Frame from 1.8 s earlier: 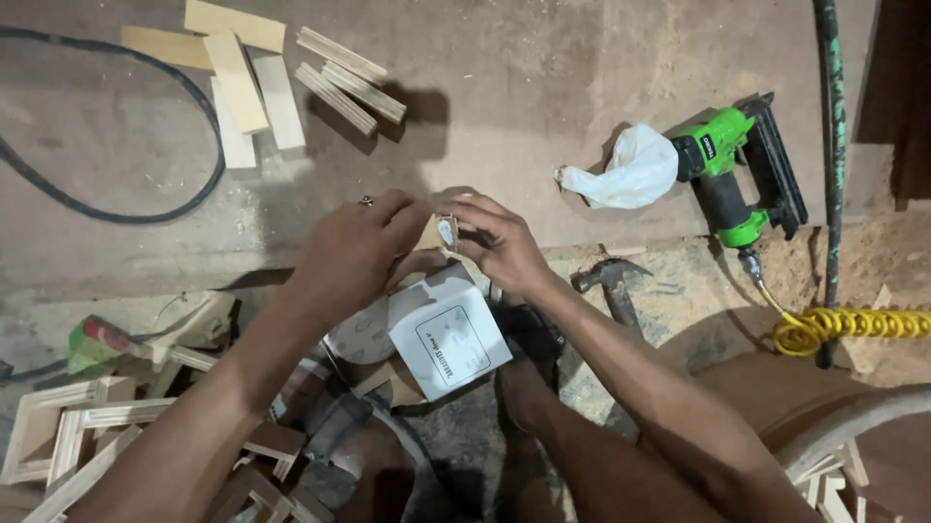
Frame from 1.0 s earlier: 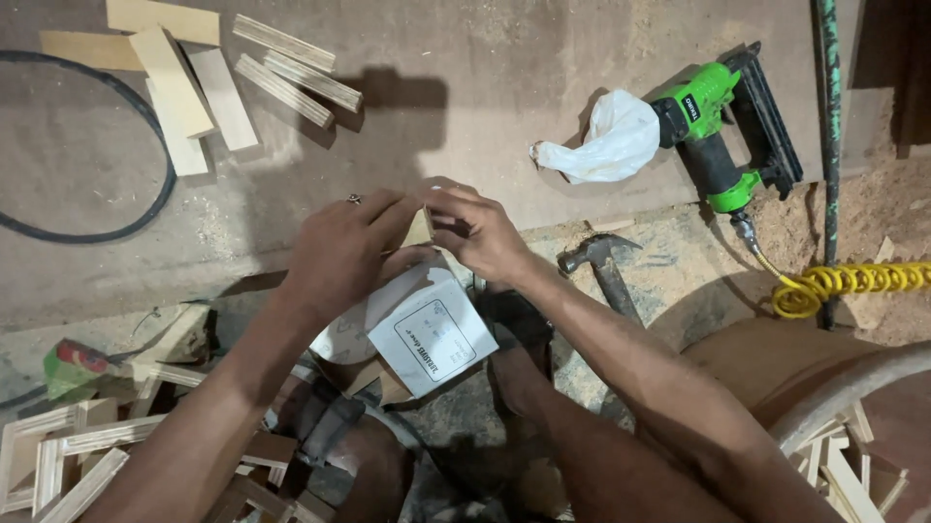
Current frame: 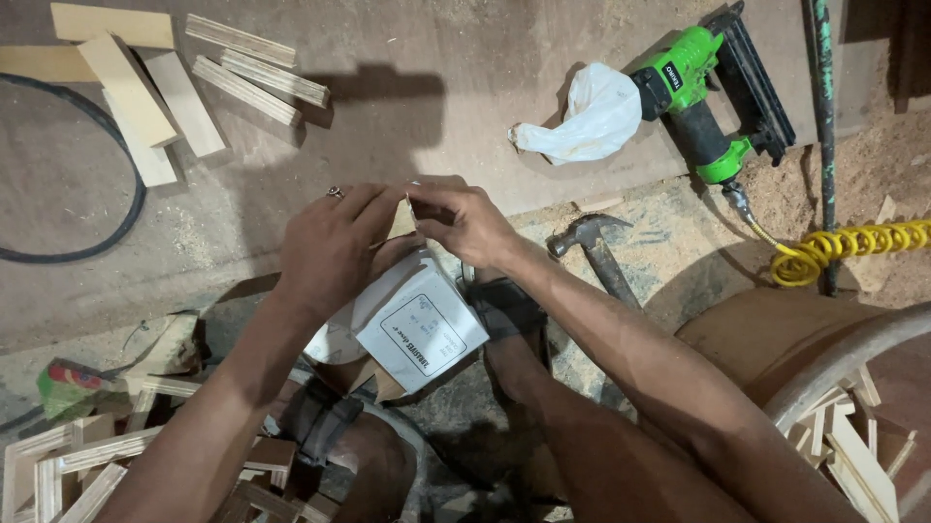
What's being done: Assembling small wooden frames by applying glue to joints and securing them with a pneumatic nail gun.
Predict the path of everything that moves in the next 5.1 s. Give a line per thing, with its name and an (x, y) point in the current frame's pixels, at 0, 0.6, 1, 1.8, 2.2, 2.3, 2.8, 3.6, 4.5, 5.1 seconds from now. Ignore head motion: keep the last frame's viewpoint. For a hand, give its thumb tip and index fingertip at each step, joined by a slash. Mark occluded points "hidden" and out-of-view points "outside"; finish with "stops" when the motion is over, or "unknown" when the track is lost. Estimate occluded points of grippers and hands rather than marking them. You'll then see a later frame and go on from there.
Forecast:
green pneumatic nail gun: (704, 99) (704, 99) (704, 99) (704, 99) (704, 99) (704, 99) (705, 89) (757, 147) (476, 222) (477, 211)
right hand: (420, 231)/(400, 194) (419, 228)/(402, 192) (419, 226)/(403, 191) (422, 227)/(403, 186) (464, 285)/(427, 226) (507, 264)/(491, 206) (654, 168)/(734, 89) (740, 210)/(726, 164) (560, 293)/(538, 261) (567, 280)/(521, 230)

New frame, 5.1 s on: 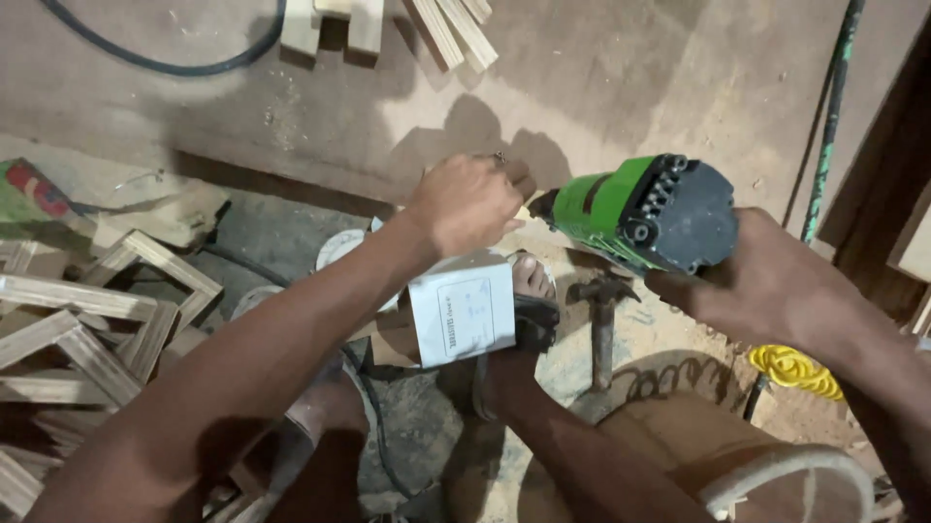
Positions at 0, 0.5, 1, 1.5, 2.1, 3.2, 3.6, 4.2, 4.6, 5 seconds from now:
green pneumatic nail gun: (640, 221) (773, 239) (746, 233) (736, 249) stops
white plastic glue bag: (671, 194) (671, 194) (671, 194) (672, 186) (615, 201) (599, 297) (574, 270) (658, 209) stops
small plywood frame: (515, 209) (483, 177) (405, 153) (405, 153) (436, 152) (510, 232) (490, 221) (490, 179) (520, 189) (531, 182)
plywood strip: (436, 32) (436, 32) (436, 32) (440, 27) (405, 46) (405, 46) (405, 46) (405, 46) (401, 44) (444, 124)
pale yellow plywood strip: (467, 30) (467, 30) (467, 30) (465, 27) (454, 47) stops
left hand: (527, 220)/(517, 191) (506, 145)/(515, 142) (401, 131)/(368, 67) (470, 84)/outside (423, 190)/(440, 101) (478, 321)/(528, 175) (485, 301)/(497, 145) (430, 194)/(470, 200) (426, 99)/(390, 30) (464, 153)/(461, 108)
right hand: (703, 309)/(654, 254) (738, 254)/(764, 244) (731, 248)/(801, 223) (616, 200)/(628, 168) (605, 206)/(608, 199) (597, 319)/(581, 285) (591, 277)/(574, 265) (509, 226)/(543, 129) (514, 216)/(533, 168) (522, 214)/(546, 152)

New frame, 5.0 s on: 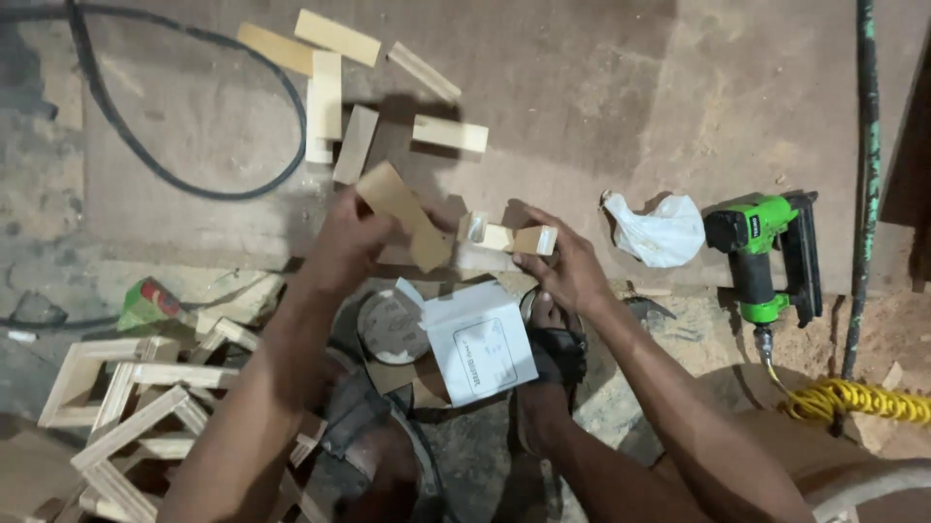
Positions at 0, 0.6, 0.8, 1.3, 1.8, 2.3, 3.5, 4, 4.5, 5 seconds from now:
small plywood frame: (508, 235) (519, 273) (509, 272) (505, 268) (493, 265) (497, 264) (492, 264) (494, 264) (496, 264) (505, 266)
plywood strip: (403, 215) (490, 254) (512, 264) (504, 262) (491, 260) (493, 261) (489, 262) (491, 262) (492, 262) (501, 264)
left hand: (424, 232)/(420, 198) (517, 287)/(521, 259) (514, 281)/(502, 261) (516, 289)/(504, 258) (485, 285)/(504, 246) (489, 284)/(507, 244) (482, 281)/(502, 245) (486, 280)/(504, 244) (486, 279)/(505, 243) (500, 284)/(508, 249)
right hand: (511, 261)/(524, 205) (489, 288)/(508, 219) (473, 283)/(494, 221) (470, 280)/(486, 231) (480, 268)/(477, 230) (494, 267)/(488, 242) (498, 268)/(489, 240) (498, 266)/(491, 240) (498, 267)/(489, 242) (743, 252)/(799, 219)

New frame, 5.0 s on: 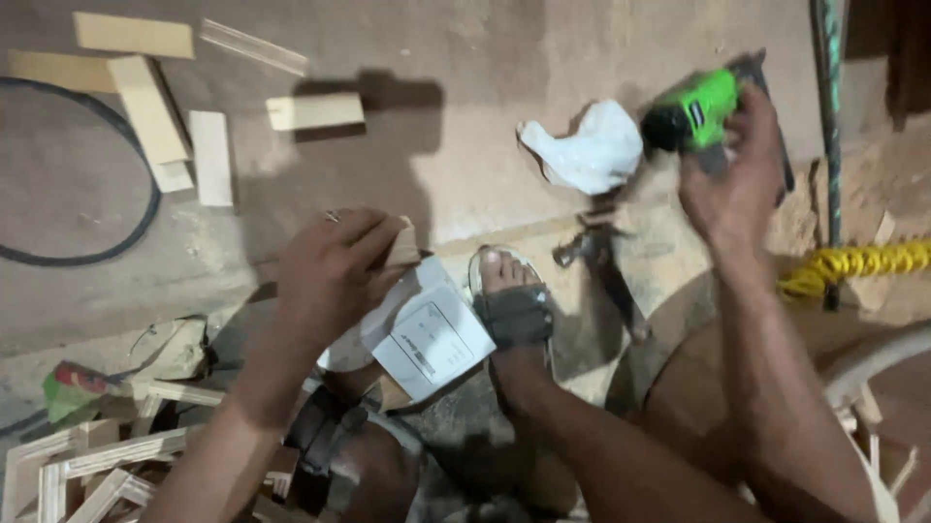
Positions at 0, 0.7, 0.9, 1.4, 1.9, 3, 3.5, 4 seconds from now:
green pneumatic nail gun: (716, 123) (764, 167) (659, 217) (545, 228) (541, 222) (719, 111) (723, 131) (723, 131)
small plywood frame: (400, 245) (397, 254) (393, 258) (351, 266) (350, 271) (322, 213) (349, 243) (348, 239)
left hand: (411, 263)/(402, 224) (418, 268)/(402, 229) (419, 266)/(402, 231) (387, 247)/(408, 252) (391, 249)/(414, 253) (286, 229)/(322, 174) (367, 273)/(344, 236) (365, 266)/(352, 211)
right hand: (673, 148)/(728, 91) (736, 205)/(754, 195) (656, 293)/(639, 216) (581, 309)/(546, 250) (604, 296)/(579, 260) (702, 142)/(771, 81) (491, 206)/(500, 131) (364, 240)/(351, 203)

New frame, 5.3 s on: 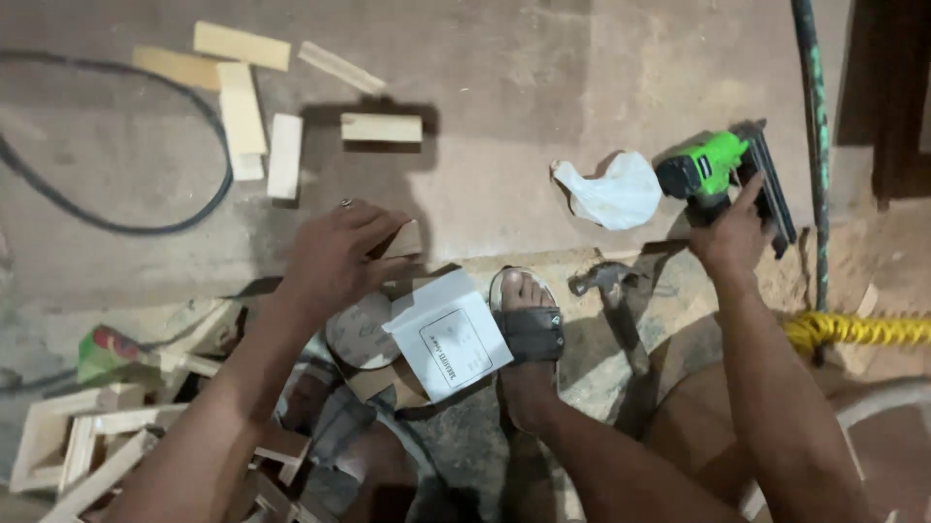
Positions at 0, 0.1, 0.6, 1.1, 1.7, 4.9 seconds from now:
green pneumatic nail gun: (723, 182) (716, 188) (543, 238) (460, 230) (470, 216) hidden
small plywood frame: (399, 241) (400, 245) (409, 242) (415, 247) (424, 241) outside
left hand: (415, 267)/(406, 220) (414, 267)/(405, 224) (413, 250)/(393, 234) (412, 253)/(406, 229) (409, 243)/(403, 228) outside
right hand: (688, 231)/(757, 183) (695, 219)/(754, 183) (602, 310)/(579, 272) (502, 296)/(513, 265) (507, 289)/(504, 240) unknown

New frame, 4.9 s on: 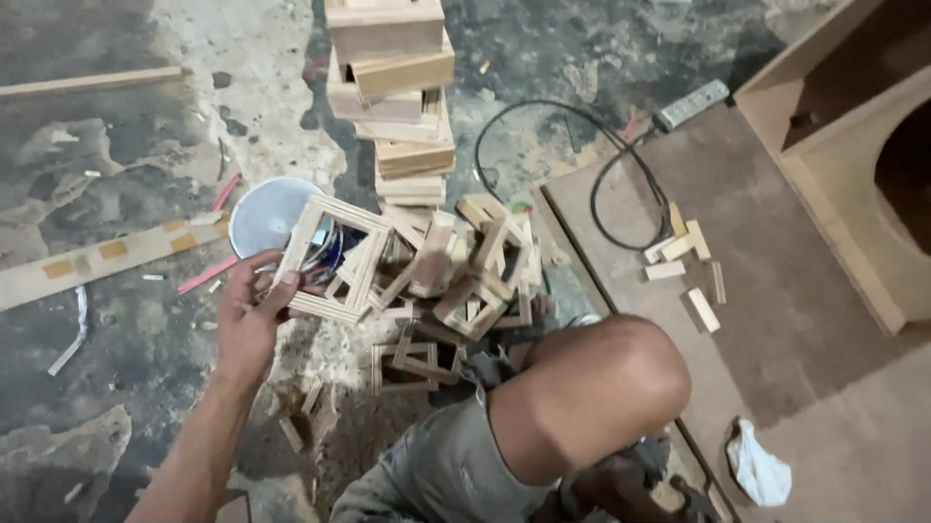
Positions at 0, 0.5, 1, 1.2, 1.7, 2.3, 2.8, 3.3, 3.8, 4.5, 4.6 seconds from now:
white plastic glue bag: (759, 468) (759, 468) (759, 468) (747, 448) (746, 444) (747, 428) outside outside (782, 513) (787, 512) (812, 516)
small plywood frame: (332, 259) (386, 259) hidden hidden hidden hidden hidden hidden hidden hidden hidden
greyish plywood strip: (665, 270) (665, 270) (665, 270) (665, 270) (677, 273) (695, 434) (719, 487) (744, 506) (754, 462) (764, 431) (745, 424)
left hand: (296, 272)/(281, 249) (389, 357)/(392, 341) (427, 338)/(434, 316) (577, 299)/(579, 284) (659, 288)/(666, 277) (681, 356)/(691, 352) (672, 391)/(678, 393) (734, 515)/(746, 504) (755, 477)/(775, 471) (772, 434)/(772, 433) (762, 414)/(761, 420)

